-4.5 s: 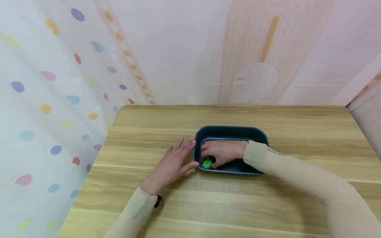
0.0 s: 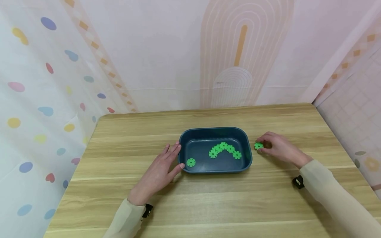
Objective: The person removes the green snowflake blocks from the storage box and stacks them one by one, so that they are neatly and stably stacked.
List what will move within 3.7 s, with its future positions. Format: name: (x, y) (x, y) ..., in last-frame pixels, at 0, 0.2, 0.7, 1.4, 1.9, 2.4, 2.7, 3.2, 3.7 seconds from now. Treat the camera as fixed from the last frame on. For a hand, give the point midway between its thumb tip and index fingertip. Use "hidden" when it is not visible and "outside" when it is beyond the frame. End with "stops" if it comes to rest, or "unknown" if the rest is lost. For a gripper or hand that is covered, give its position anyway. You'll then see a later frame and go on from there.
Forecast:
right hand: (248, 146) (247, 147) (247, 148) (249, 143) (247, 135) (230, 136) (217, 135) (200, 139) (187, 143)

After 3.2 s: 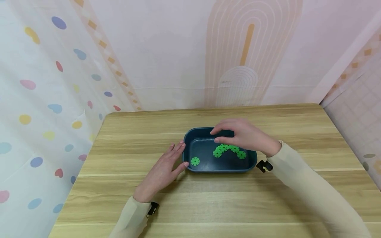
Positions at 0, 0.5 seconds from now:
right hand: (204, 138) (191, 142)

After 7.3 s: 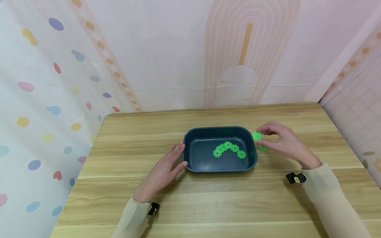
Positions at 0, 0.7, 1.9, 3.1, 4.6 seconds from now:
green snowflake block: (257, 136) (265, 138) (264, 144) stops
right hand: (247, 137) (255, 139) (255, 143) (254, 147) (253, 147)

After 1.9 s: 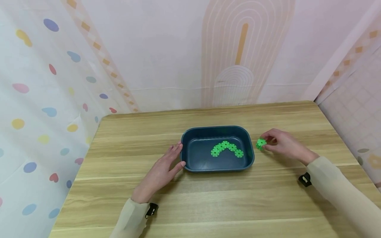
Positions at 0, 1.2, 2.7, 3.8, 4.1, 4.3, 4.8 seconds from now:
right hand: (253, 143) (251, 146) (250, 146) (253, 140) (246, 140) (240, 141) (224, 146)

